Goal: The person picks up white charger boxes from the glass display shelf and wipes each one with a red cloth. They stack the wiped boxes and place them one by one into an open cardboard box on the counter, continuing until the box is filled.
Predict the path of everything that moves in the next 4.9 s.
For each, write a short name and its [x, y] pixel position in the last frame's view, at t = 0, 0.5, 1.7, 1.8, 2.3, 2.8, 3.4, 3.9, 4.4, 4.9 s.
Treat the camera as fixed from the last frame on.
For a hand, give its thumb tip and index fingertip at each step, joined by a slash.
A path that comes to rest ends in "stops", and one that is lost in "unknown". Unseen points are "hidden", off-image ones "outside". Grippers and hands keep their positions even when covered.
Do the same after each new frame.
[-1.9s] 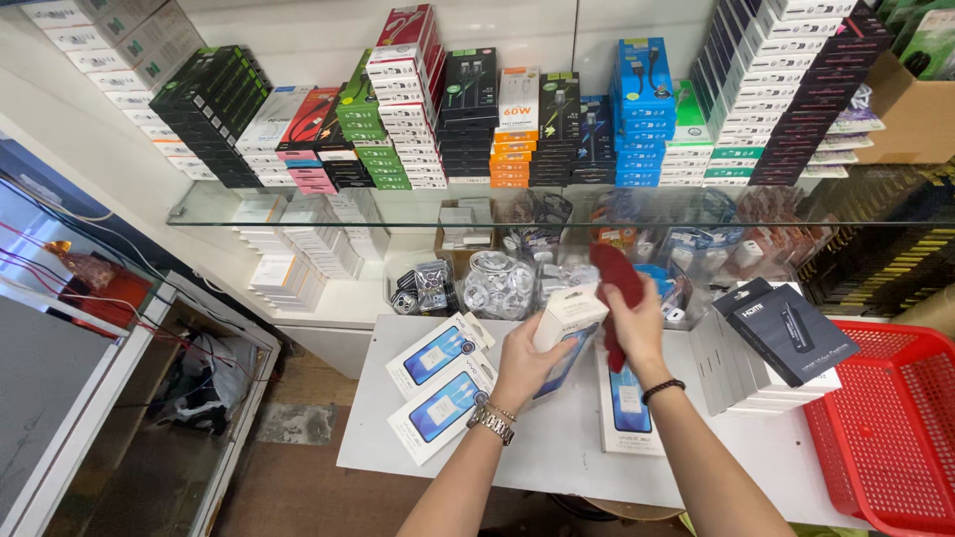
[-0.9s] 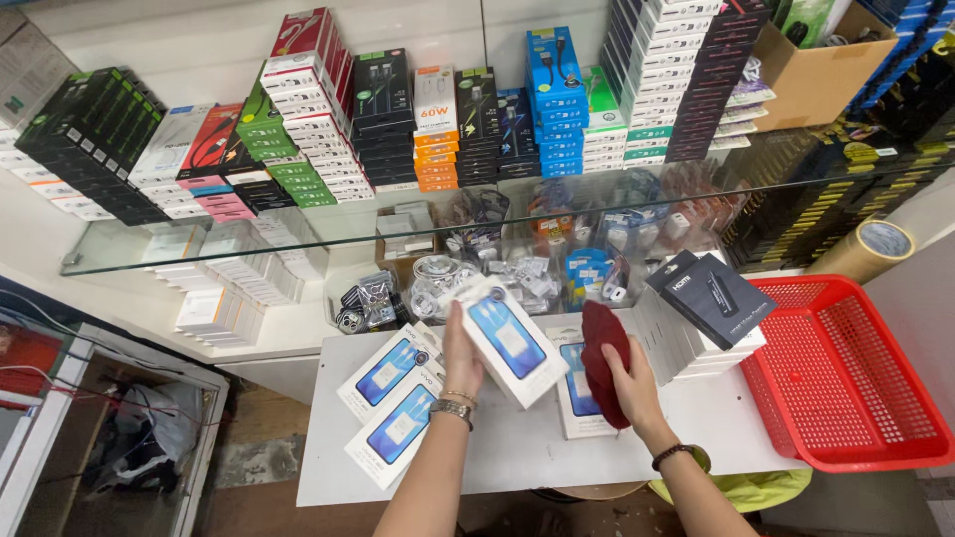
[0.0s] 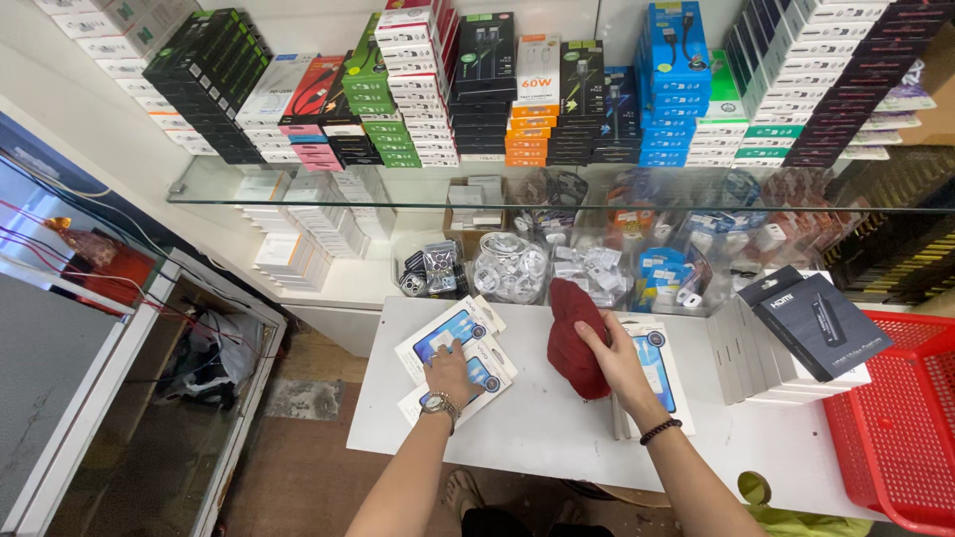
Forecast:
red cloth: [575, 340] [535, 324] [623, 326] [579, 313] [694, 302] [632, 352] [574, 321] [542, 293] [596, 294] [625, 347]
white and blue Vivo charger box: [466, 383] [533, 360] [498, 279] [520, 289] [593, 345] [658, 374] stops
white and blue Vivo charger box: [443, 337] [443, 337] [443, 337] [443, 337] [443, 337] [451, 336] [541, 340] [541, 347] [566, 323] [566, 327]
left hand: [481, 395]/[454, 346] [495, 296]/[525, 295] [454, 270]/[470, 267] [471, 281]/[486, 276] [572, 314]/[567, 309] [481, 356]/[439, 311] [529, 337]/[503, 313] [523, 302]/[531, 289] [574, 339]/[565, 302] [528, 283]/[538, 281]
right hand: [581, 325]/[581, 317] [508, 359]/[515, 306] [615, 321]/[631, 299] [574, 320]/[608, 289] [683, 284]/[718, 263] [617, 347]/[642, 323] [557, 313]/[574, 292] [528, 312]/[548, 272] [592, 276]/[591, 271] [611, 335]/[612, 321]

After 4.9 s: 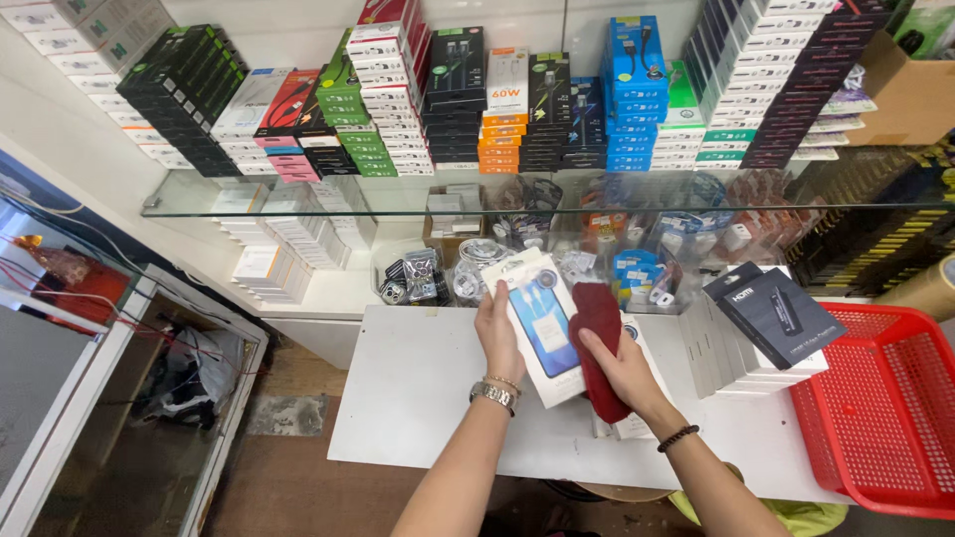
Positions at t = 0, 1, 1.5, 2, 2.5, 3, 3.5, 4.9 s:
red cloth: [598, 343] [698, 354] stops
white and blue Vivo charger box: [540, 325] [667, 357] [692, 369] stops
clear tub of lens protectors: [412, 277] [412, 277] [412, 277] [424, 282] [365, 287] [319, 276] [321, 283] [321, 283]
open cardboard box of small white boxes: [454, 218] [454, 218] [454, 218] [454, 218] [454, 218] [454, 218] [458, 226] [452, 331]
left hand: [504, 286]/[515, 284] [568, 338]/[558, 332] [434, 311]/[424, 307] [407, 294]/[399, 293] [338, 293]/[341, 295] [333, 284]/[318, 267] [438, 265]/[432, 261] [422, 347]/[423, 328]
right hand: [586, 333]/[587, 320] [659, 339]/[677, 327] [519, 309]/[531, 304] [472, 271]/[482, 259] [411, 280]/[416, 283] [422, 266]/[430, 274] [481, 237]/[465, 255] [501, 344]/[515, 311]

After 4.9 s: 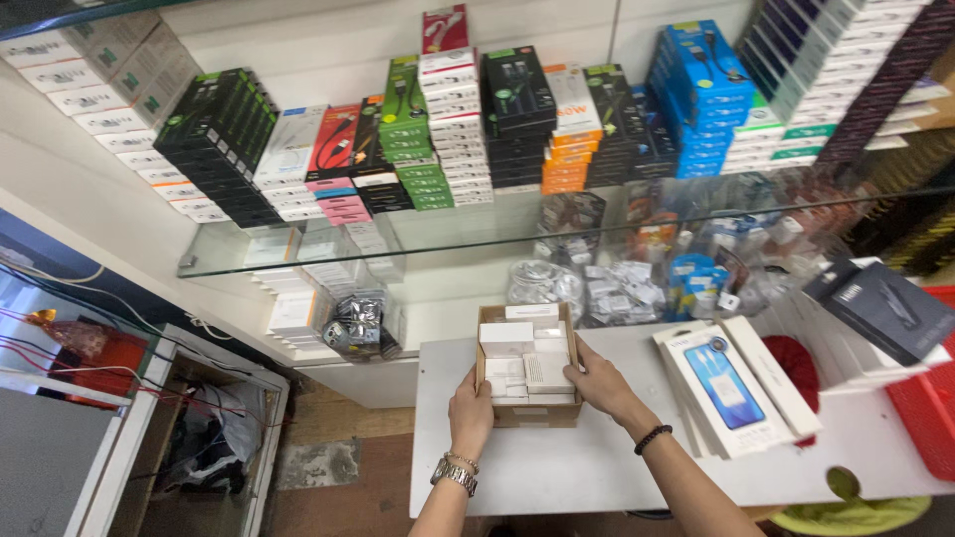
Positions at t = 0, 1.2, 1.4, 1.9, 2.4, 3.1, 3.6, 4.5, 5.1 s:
red cloth: [794, 373] [794, 373] [794, 373] [771, 360] [762, 339] [399, 333] [496, 275] [506, 252] [444, 283]
white and blue Vivo charger box: [722, 385] [708, 386] [691, 383] [665, 377] [713, 392] stops
white and blue Vivo charger box: [771, 374] [749, 356] [745, 344] [775, 384] stops
open cardboard box of small white boxes: [527, 362] [601, 362] stops
left hand: [485, 381]/[480, 360] [696, 370]/[698, 361] [693, 373]/[687, 362] [718, 387]/[711, 363] [638, 296]/[645, 281] [409, 329]/[427, 332] [443, 318]/[450, 321] [458, 310]/[452, 308] [428, 300]/[418, 298]
right hand: [566, 368]/[572, 330] [733, 375]/[752, 362] [728, 368]/[745, 356] [750, 393]/[733, 346] [712, 298]/[698, 276] [419, 361]/[420, 302] [510, 300]/[519, 260] [497, 265]/[518, 237] [444, 327]/[438, 309]

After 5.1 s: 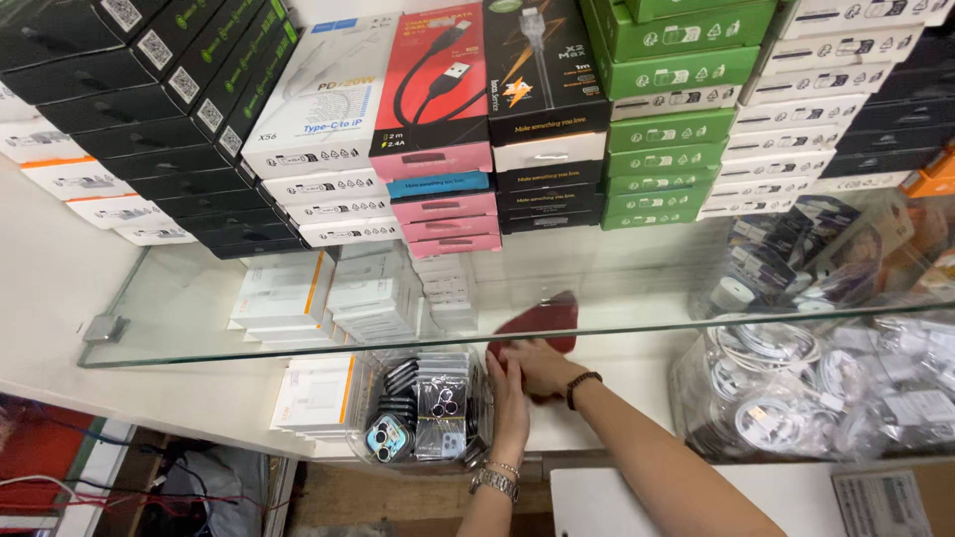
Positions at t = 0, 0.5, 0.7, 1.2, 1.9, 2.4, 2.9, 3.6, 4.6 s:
red cloth: [540, 334] [570, 424] [585, 414] [614, 417] outside outside outside outside outside
left hand: [512, 359]/[489, 350] [516, 383]/[508, 378] [512, 389]/[502, 382] [580, 382]/[609, 378] outside/[951, 381] outside outside outside outside
right hand: [522, 389]/[509, 360] [554, 414]/[550, 383] [569, 406]/[564, 378] [609, 436]/[618, 366] outside outside outside outside outside

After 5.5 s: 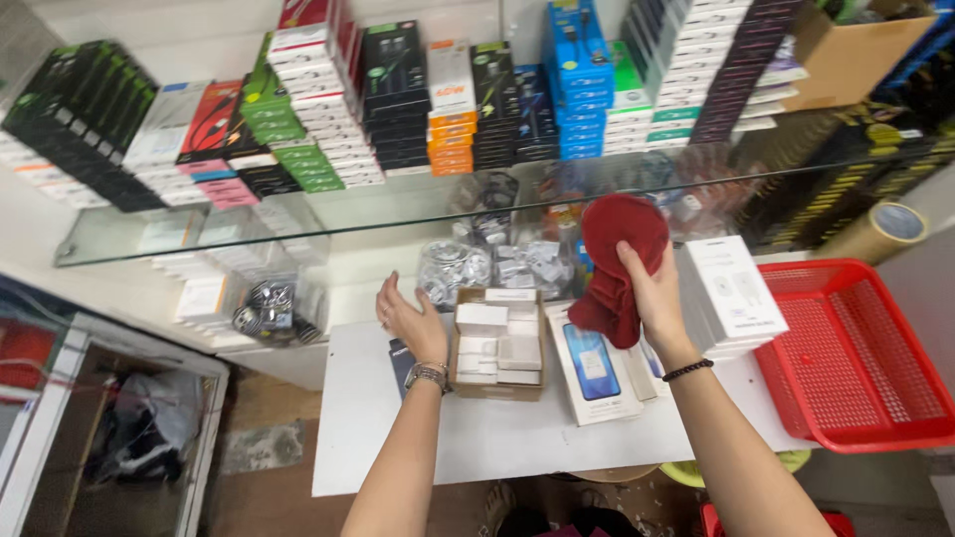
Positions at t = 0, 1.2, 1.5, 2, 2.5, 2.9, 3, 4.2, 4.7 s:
red cloth: [618, 265] [618, 279] [676, 216] [628, 228] [545, 263] [573, 276] [592, 254] [531, 277] [708, 276]
white Samsung charger box: [734, 286] [623, 262] [595, 299] [562, 298] [525, 283] [499, 264] [525, 294] [415, 359] [413, 369]
white Samsung charger box: hidden [720, 294] [720, 294] [720, 294] [720, 294] [720, 294] [720, 294] [720, 294] [698, 298]
left hand: [421, 290]/[395, 275] [571, 248]/[610, 253] [593, 297]/[582, 274] [566, 304]/[553, 283] [514, 267]/[511, 251] [455, 277]/[475, 250] [403, 293]/[493, 268] [393, 342]/[380, 340] [524, 275]/[503, 252]
right hand: [623, 246]/[639, 222] [608, 295]/[645, 245] [673, 199]/[683, 178] [628, 218]/[626, 200] [554, 272]/[571, 232] [575, 270]/[572, 248] [583, 254]/[577, 232] [532, 264]/[546, 236] [690, 296]/[742, 256]

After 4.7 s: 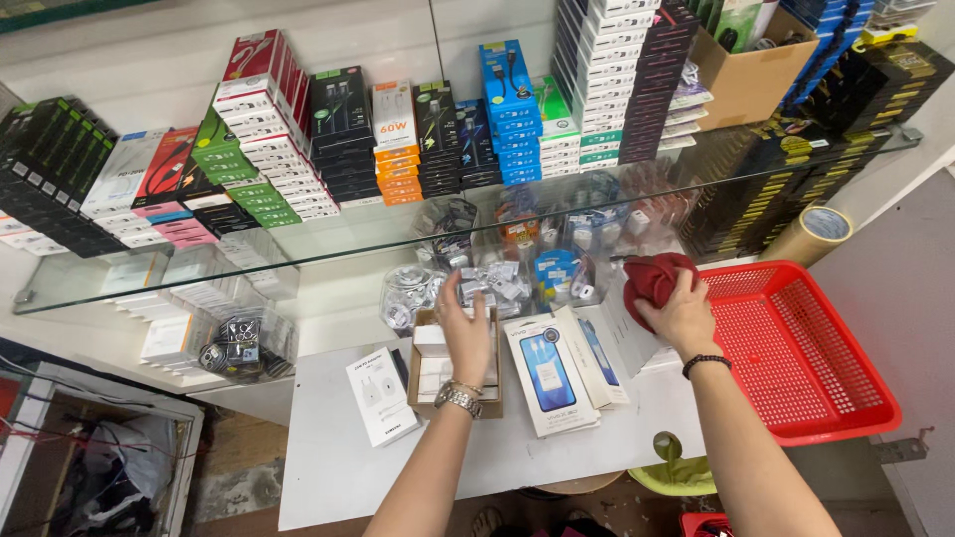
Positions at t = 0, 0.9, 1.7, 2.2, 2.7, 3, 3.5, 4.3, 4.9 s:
red cloth: [654, 285] [519, 299] [529, 296] [522, 261] [522, 291] [537, 277] [441, 282] [498, 286] [667, 315]
white Samsung charger box: [645, 306] [551, 290] [493, 304] [511, 320] [501, 313] [512, 316] [413, 327] [395, 386] [374, 393]
left hand: [477, 294]/[457, 274] [494, 287]/[533, 279] [490, 281]/[461, 264] [501, 290]/[508, 283] [497, 285]/[479, 280] [523, 307]/[497, 282] [395, 284]/[399, 280] [377, 359]/[352, 366] [533, 311]/[531, 296]
right hand: [639, 305]/[682, 264] [517, 321]/[535, 274] [513, 307]/[536, 268] [512, 273]/[531, 251] [522, 297]/[528, 281] [531, 265]/[539, 257] [442, 275]/[450, 249] [509, 265]/[518, 253] [631, 330]/[685, 273]

